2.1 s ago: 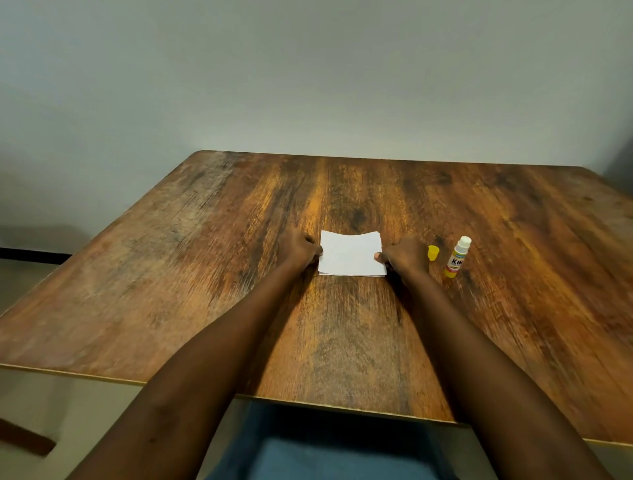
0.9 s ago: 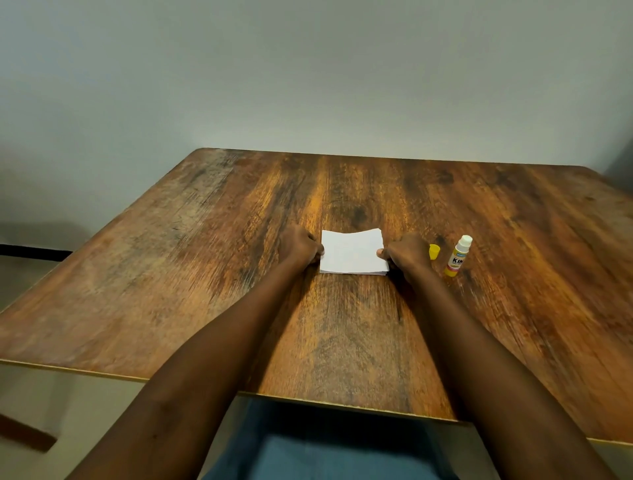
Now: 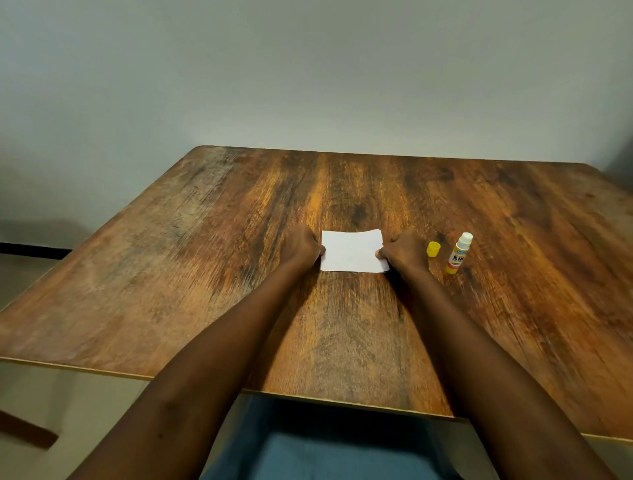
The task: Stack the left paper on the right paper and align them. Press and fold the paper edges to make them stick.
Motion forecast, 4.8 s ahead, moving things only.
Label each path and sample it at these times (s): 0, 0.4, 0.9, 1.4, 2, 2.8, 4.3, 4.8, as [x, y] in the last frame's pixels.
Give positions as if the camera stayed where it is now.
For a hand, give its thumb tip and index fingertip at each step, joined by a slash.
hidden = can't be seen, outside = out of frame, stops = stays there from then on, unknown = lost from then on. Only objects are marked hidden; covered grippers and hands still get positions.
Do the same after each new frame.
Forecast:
left hand: [322, 248]/[317, 245] [312, 237]/[317, 239] [330, 252]/[326, 234] [330, 250]/[323, 232] [330, 240]/[329, 229] [326, 229]/[326, 231] [334, 220]/[330, 225] [322, 223]/[323, 228]
right hand: [377, 252]/[385, 252] [379, 248]/[385, 243] [352, 247]/[356, 232] [376, 246]/[379, 234] [339, 245]/[346, 231] [338, 227]/[336, 229] [341, 224]/[340, 227] [347, 227]/[346, 232]

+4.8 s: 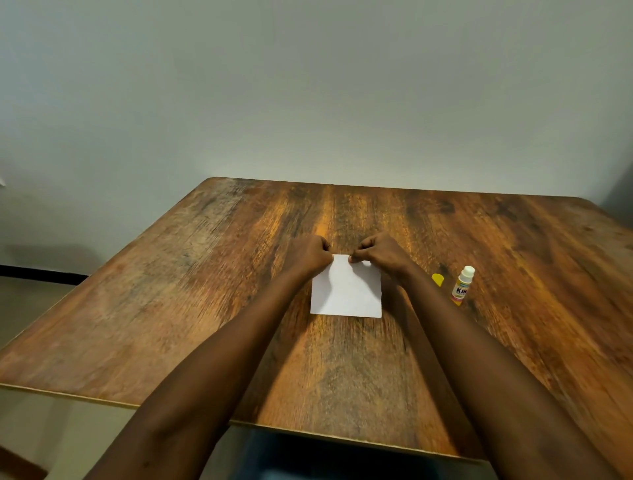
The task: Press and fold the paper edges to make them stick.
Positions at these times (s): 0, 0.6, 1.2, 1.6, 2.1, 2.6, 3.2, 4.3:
white paper sheets: [347, 286] [342, 290] [336, 293] [336, 289] [340, 285] [333, 280] [335, 272] [336, 272]
left hand: [328, 254]/[329, 259] [335, 260]/[329, 265] [330, 260]/[334, 261] [345, 248]/[345, 256] [347, 242]/[343, 245] [329, 235]/[328, 237] [322, 230]/[323, 232] [351, 227]/[349, 228]
right hand: [352, 259]/[352, 263] [355, 263]/[356, 266] [359, 265]/[359, 269] [355, 257]/[357, 264] [351, 256]/[355, 263] [360, 259]/[356, 260] [365, 251]/[362, 253] [355, 243]/[349, 243]

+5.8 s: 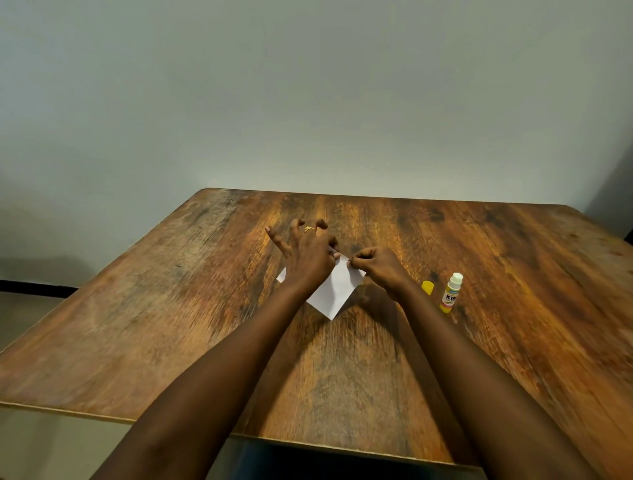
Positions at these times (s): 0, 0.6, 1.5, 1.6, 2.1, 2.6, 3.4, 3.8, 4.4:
white paper sheets: [327, 280] [330, 276] [323, 267] [318, 262] [325, 260] [326, 262] [327, 272] [326, 268] [324, 289]
left hand: [334, 250]/[333, 245] [324, 245]/[324, 247] [333, 231]/[335, 237] [329, 224]/[330, 231] [339, 232]/[334, 212] [318, 222]/[320, 227] [342, 232]/[340, 232] [334, 227]/[336, 230] [332, 290]/[322, 277]
right hand: [350, 262]/[349, 267] [357, 253]/[355, 255] [348, 258]/[347, 265] [349, 267]/[348, 272] [349, 252]/[347, 259] [358, 248]/[355, 252] [350, 243]/[348, 244] [352, 269]/[349, 272] [355, 288]/[351, 295]

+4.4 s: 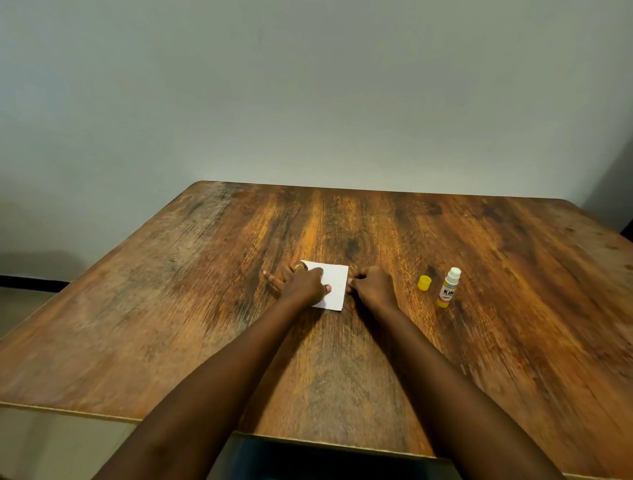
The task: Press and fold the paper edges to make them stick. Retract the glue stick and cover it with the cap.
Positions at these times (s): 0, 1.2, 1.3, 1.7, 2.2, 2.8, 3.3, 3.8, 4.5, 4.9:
glue stick: [449, 287] [397, 263] [382, 262] [344, 254] [334, 250] [331, 242] [336, 240] [343, 241] [346, 236] [350, 241]
left hand: [328, 285]/[318, 272] [375, 252]/[376, 247] [370, 254]/[374, 248] [340, 250]/[355, 249] [334, 248]/[342, 250] [329, 239]/[337, 243] [333, 235]/[337, 239] [344, 234]/[341, 235] [343, 227]/[344, 229] [346, 234]/[347, 235]
right hand: [352, 282]/[347, 289] [388, 269]/[392, 258] [373, 268]/[374, 260] [346, 265]/[340, 269] [331, 272]/[349, 258] [333, 261]/[327, 265] [333, 254]/[329, 258] [329, 260]/[348, 264] [336, 257]/[338, 254] [342, 261]/[347, 263]

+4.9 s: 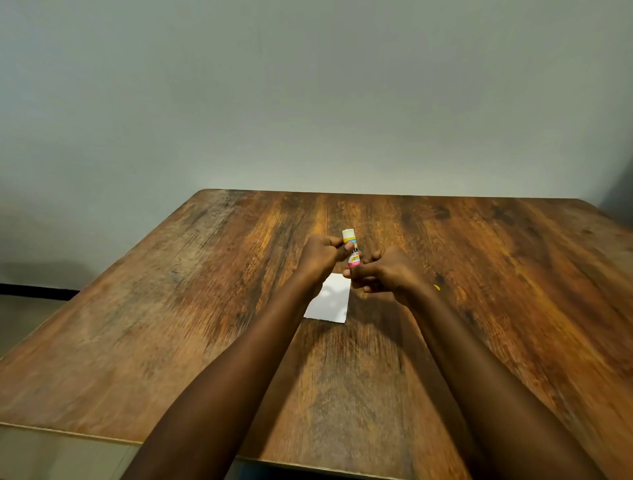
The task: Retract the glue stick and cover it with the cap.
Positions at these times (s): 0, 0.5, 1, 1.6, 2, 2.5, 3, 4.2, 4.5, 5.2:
glue stick: [352, 251] [353, 249] [350, 242] [345, 247] [341, 246] [345, 239] [344, 243] [343, 247] [346, 254] [362, 257]
left hand: [348, 243]/[350, 244] [348, 240]/[351, 240] [346, 235]/[351, 240] [342, 238]/[339, 236] [339, 238]/[337, 235] [340, 233]/[342, 234] [341, 236]/[343, 238] [338, 240]/[342, 246] [344, 245]/[343, 247] [363, 249]/[360, 249]
right hand: [345, 273]/[350, 274] [343, 274]/[348, 274] [347, 261]/[343, 265] [344, 269]/[343, 270] [342, 263]/[338, 267] [343, 259]/[337, 263] [337, 265]/[337, 268] [337, 270]/[338, 273] [340, 278]/[349, 279] [350, 278]/[360, 282]

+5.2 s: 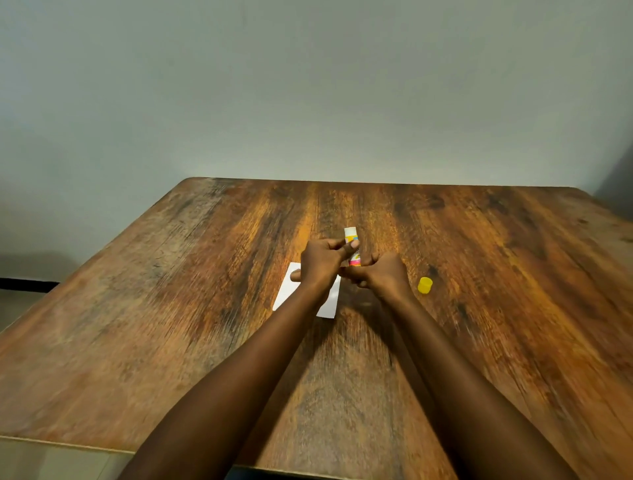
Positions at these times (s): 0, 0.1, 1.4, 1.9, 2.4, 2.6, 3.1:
glue stick: [353, 249] [353, 251] [357, 255] [350, 250] [353, 250] [371, 255] [383, 267]
yellow glue stick cap: [424, 285] [424, 285] [377, 236] [364, 235] [364, 237] [382, 241] [384, 253]
left hand: [354, 241]/[350, 241] [354, 240]/[351, 243] [355, 255]/[363, 261] [352, 247]/[355, 257] [354, 254]/[364, 261] [348, 268]/[350, 251] [331, 290]/[318, 264]
right hand: [340, 271]/[350, 276] [342, 272]/[351, 275] [374, 241]/[378, 225] [364, 240]/[364, 228] [359, 248]/[362, 228] [376, 250]/[378, 228] [381, 264]/[383, 245]

